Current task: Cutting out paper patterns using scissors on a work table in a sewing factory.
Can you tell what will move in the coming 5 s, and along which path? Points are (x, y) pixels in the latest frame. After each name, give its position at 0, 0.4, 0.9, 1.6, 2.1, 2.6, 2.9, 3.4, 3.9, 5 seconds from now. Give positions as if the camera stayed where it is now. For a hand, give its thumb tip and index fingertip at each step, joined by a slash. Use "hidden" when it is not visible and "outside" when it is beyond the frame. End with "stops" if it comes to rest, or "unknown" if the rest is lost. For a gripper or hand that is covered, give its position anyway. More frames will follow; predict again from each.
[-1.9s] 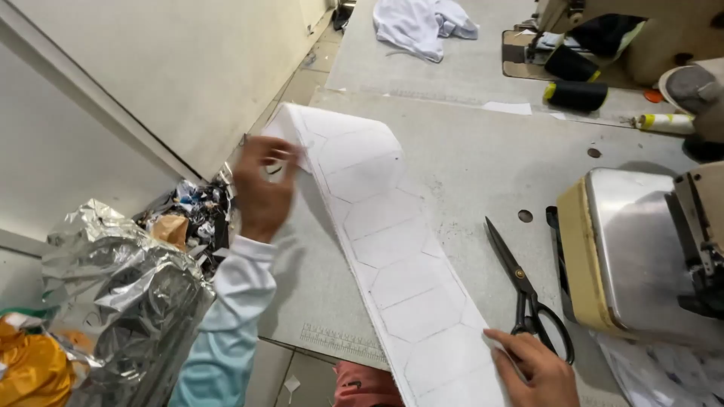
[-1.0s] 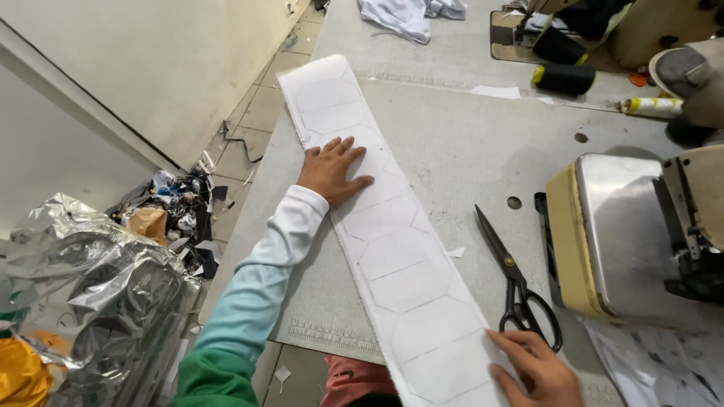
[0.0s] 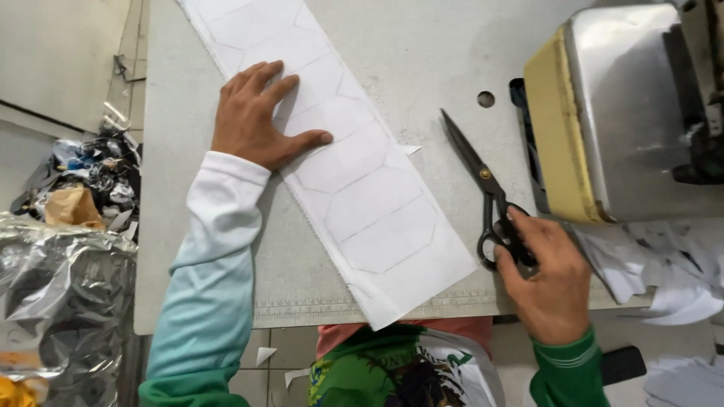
long white pattern strip with drawn octagons: (301, 118) (299, 104) (295, 185) (309, 209) (310, 220) (306, 219) (312, 227) (305, 234) (306, 231) (308, 228)
black tailor's scissors: (488, 180) (517, 248) (523, 298) (488, 320) (469, 306) (463, 313) (470, 315) (473, 322) (476, 335) (476, 339)
left hand: (329, 141)/(294, 82) (340, 142)/(289, 79) (320, 206)/(243, 206) (359, 237)/(363, 200) (367, 248)/(362, 210) (369, 259)/(360, 217) (366, 267)/(362, 226) (363, 273)/(359, 232) stops
right hand: (503, 249)/(512, 209) (545, 303)/(542, 245) (524, 364)/(538, 308) (502, 395)/(501, 338) (474, 372)/(476, 321) (463, 387)/(477, 336) (469, 395)/(484, 337) outside/(488, 353) outside/(489, 360) outside/(495, 368)

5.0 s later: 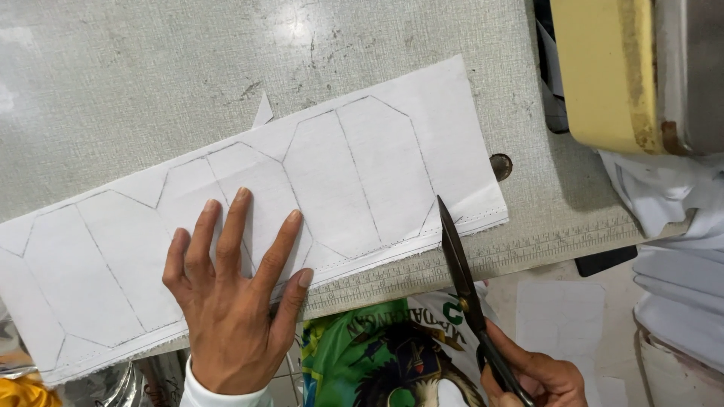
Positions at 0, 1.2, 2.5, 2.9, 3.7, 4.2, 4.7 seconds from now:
black tailor's scissors: (469, 301) (470, 294) (471, 281) (469, 276) (459, 265) (457, 265) (455, 259)
right hand: (493, 394)/(492, 320) (489, 396)/(496, 319) (488, 371)/(495, 302) (483, 375)/(491, 301) (468, 355)/(476, 287) (466, 356)/(478, 289) (473, 338)/(476, 279)

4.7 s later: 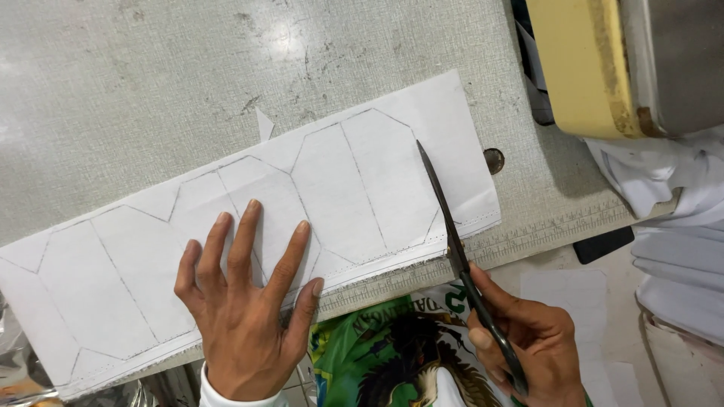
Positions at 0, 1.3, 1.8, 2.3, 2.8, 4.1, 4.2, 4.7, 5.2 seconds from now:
long white pattern strip with drawn octagons: (224, 237) (225, 236) (235, 237) (245, 249) (203, 257) (158, 218) (159, 219) (162, 214) (166, 210)
black tailor's scissors: (457, 251) (454, 247) (456, 234) (456, 246) (493, 241) (484, 269) (480, 268) (466, 273) (462, 274)
left hand: (315, 276)/(306, 226) (316, 280)/(307, 229) (320, 283)/(312, 232) (321, 297)/(314, 245) (310, 298)/(305, 250) (310, 292)/(293, 239) stops
right hand: (480, 326)/(479, 269) (470, 318)/(473, 259) (472, 307)/(476, 239) (466, 317)/(469, 247) (508, 316)/(507, 248) (545, 340)/(513, 276) (534, 347)/(507, 278) (499, 359)/(485, 285) (491, 360)/(482, 287)

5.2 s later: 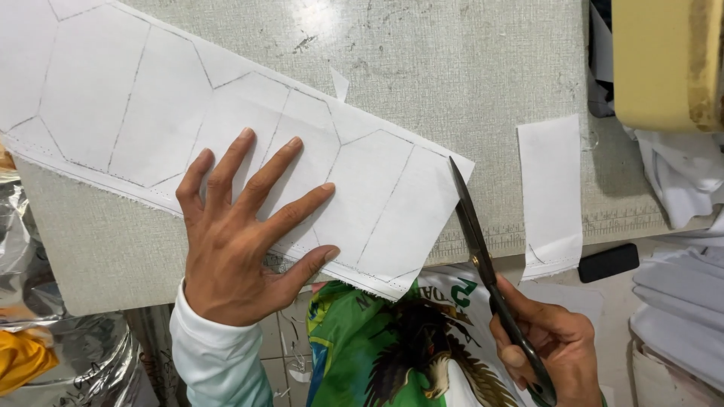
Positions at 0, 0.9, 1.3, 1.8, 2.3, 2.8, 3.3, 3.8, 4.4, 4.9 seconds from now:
long white pattern strip with drawn octagons: (212, 141) (215, 139) (216, 139) (219, 138) (219, 137) (215, 135) (203, 141) (186, 155) (240, 172) (244, 193)
black tailor's scissors: (483, 263) (481, 263) (480, 262) (480, 262) (478, 262) (474, 250) (507, 263) (511, 265) (503, 289) (496, 279)
left hand: (342, 247)/(332, 190) (342, 245)/(331, 189) (342, 246)/(332, 189) (342, 246)/(332, 189) (344, 246)/(332, 188) (343, 247)/(331, 188) (328, 259)/(311, 181) (334, 226)/(285, 149) (403, 195)/(323, 126) (398, 190)/(316, 129)
right hand: (503, 350)/(502, 280) (490, 347)/(498, 280) (495, 351)/(497, 281) (492, 351)/(497, 281) (493, 352)/(499, 284) (491, 339)/(496, 267) (527, 343)/(522, 269) (561, 340)/(542, 276) (541, 358)/(528, 302) (532, 361)/(518, 293)

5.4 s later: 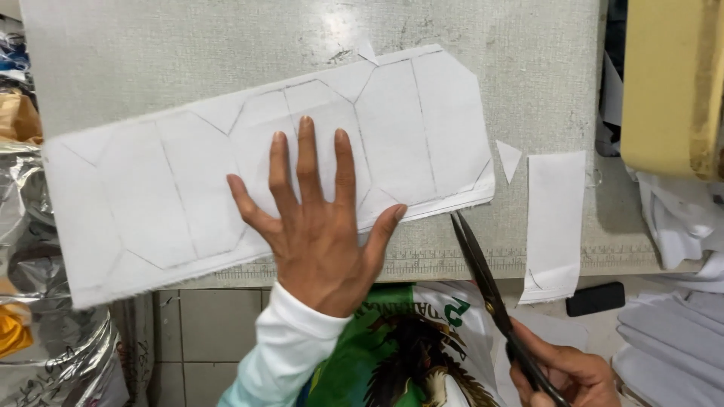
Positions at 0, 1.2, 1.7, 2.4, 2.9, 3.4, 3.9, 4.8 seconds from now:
long white pattern strip with drawn octagons: (262, 176) (266, 184) (266, 183) (267, 181) (277, 180) (276, 180) (272, 187) (274, 190)
black tailor's scissors: (496, 306) (473, 306) (481, 302) (479, 305) (473, 299) (470, 298) (468, 287) (464, 279)
left hand: (406, 204)/(341, 130) (400, 201)/(345, 137) (404, 201)/(346, 139) (405, 203)/(347, 140) (407, 204)/(349, 140) (406, 206)/(349, 142) (407, 212)/(350, 146) (409, 218)/(352, 152)
right hand: (519, 379)/(517, 318) (496, 395)/(495, 323) (503, 387)/(505, 314) (495, 392)/(504, 322) (488, 386)/(496, 315) (506, 387)/(496, 322) (482, 366)/(493, 304) (474, 360)/(487, 302)

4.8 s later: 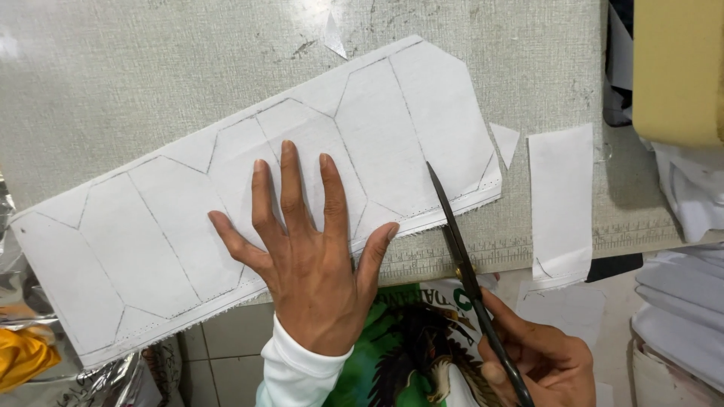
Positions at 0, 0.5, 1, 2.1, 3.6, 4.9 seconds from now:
long white pattern strip with drawn octagons: (249, 208) (251, 215) (249, 216) (260, 222) (266, 229) (280, 237)
black tailor's scissors: (467, 271) (464, 263) (463, 262) (456, 249) (452, 238) (449, 218)
left hand: (400, 220)/(328, 156) (402, 228)/(332, 163) (403, 230)/(334, 166) (403, 247)/(341, 179) (402, 254)/(347, 189) (398, 261)/(348, 191)
right hand: (483, 357)/(494, 293) (482, 347)/(491, 279) (473, 349)/(486, 281) (466, 334)/(475, 263) (460, 314)/(468, 242) (459, 289)/(461, 218)

